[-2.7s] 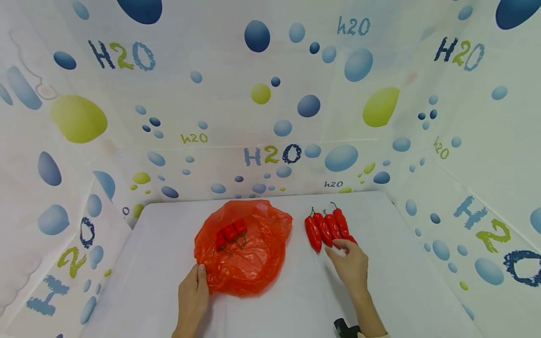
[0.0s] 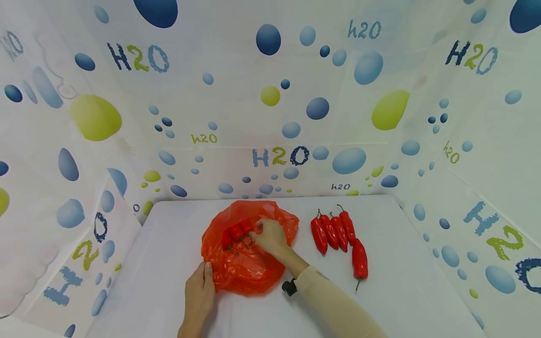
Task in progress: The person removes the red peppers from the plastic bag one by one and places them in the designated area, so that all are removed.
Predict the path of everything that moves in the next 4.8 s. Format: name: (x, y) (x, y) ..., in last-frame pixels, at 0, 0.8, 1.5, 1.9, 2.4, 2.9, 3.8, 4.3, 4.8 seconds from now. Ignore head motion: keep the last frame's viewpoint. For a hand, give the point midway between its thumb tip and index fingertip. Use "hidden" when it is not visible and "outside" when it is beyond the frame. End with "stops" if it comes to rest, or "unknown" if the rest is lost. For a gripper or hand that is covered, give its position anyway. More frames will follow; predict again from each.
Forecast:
red pepper: (246, 224) (246, 223) (246, 223) (246, 222) (247, 222) (250, 222) (258, 224) (267, 225) (281, 229)
right hand: (246, 230) (242, 229) (242, 230) (241, 230) (242, 229) (247, 227) (258, 230) (266, 234) (280, 238)

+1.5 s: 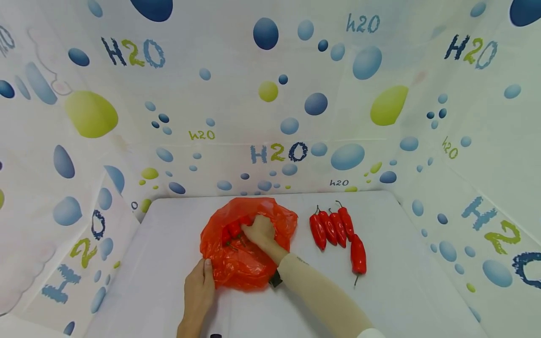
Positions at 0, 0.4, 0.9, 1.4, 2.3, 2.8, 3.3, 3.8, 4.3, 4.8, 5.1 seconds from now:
red pepper: (245, 220) (245, 219) (246, 219) (249, 219) (257, 221) (266, 221) (280, 225) (295, 228) (309, 232) (322, 238) (327, 242)
right hand: (241, 227) (240, 227) (240, 226) (246, 224) (257, 226) (265, 231) (278, 234) (293, 239) (307, 243) (318, 247) (324, 251)

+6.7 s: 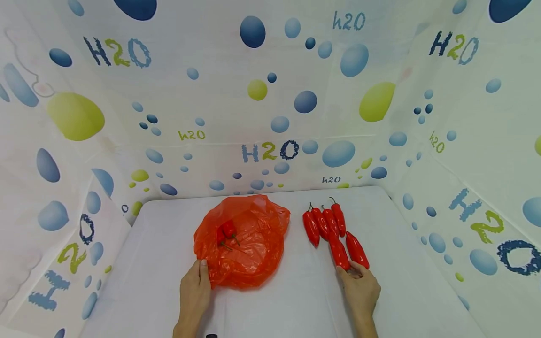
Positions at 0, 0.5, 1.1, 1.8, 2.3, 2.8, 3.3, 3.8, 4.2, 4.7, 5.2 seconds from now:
right hand: (338, 263) (337, 265) (331, 254) (296, 236) (278, 230) (266, 230) (255, 230) (246, 231) (239, 232) (231, 232) (226, 232)

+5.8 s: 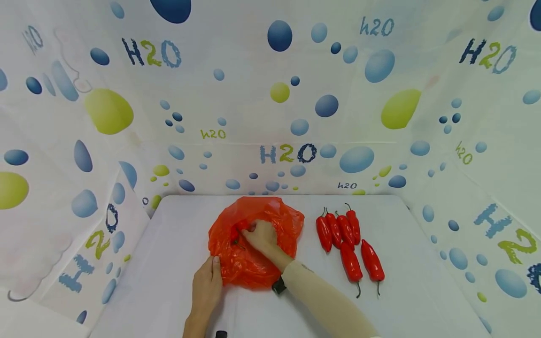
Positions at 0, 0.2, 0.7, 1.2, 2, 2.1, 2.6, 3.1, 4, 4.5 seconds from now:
red pepper: (243, 225) (243, 225) (245, 225) (249, 225) (256, 224) (256, 224) (262, 224) (264, 225) (277, 226) (283, 229)
right hand: (240, 230) (240, 231) (243, 230) (248, 230) (255, 231) (255, 231) (261, 231) (263, 234) (275, 235) (282, 240)

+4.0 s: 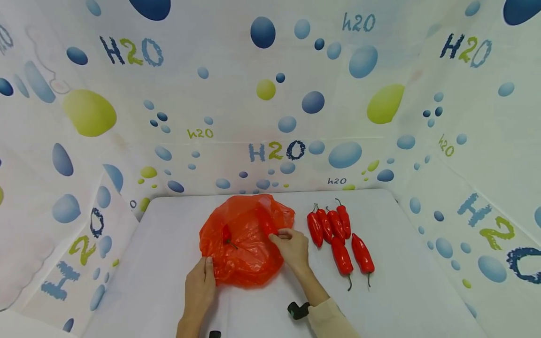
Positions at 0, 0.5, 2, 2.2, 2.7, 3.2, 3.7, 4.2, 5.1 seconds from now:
red pepper: (267, 223) (273, 226) (304, 238) (308, 241) (319, 248) (327, 254) (331, 257) (330, 260) hidden
right hand: (266, 233) (273, 237) (302, 250) (307, 252) (318, 261) (325, 267) (329, 272) (331, 272) (292, 240)

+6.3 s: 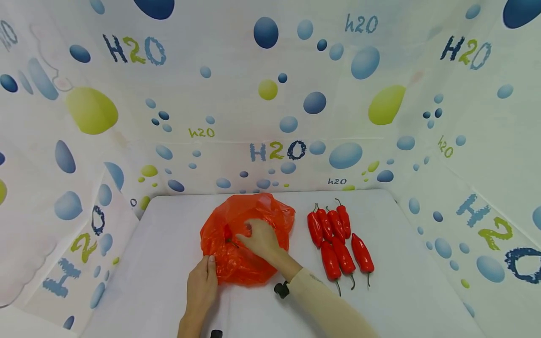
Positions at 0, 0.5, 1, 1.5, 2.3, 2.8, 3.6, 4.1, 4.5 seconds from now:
red pepper: (227, 232) (227, 232) (228, 230) (229, 229) (234, 228) (240, 229) (258, 232) (282, 238) (297, 244)
right hand: (235, 230) (226, 233) (222, 238) (223, 238) (231, 238) (237, 238) (256, 243) (279, 251) (293, 258)

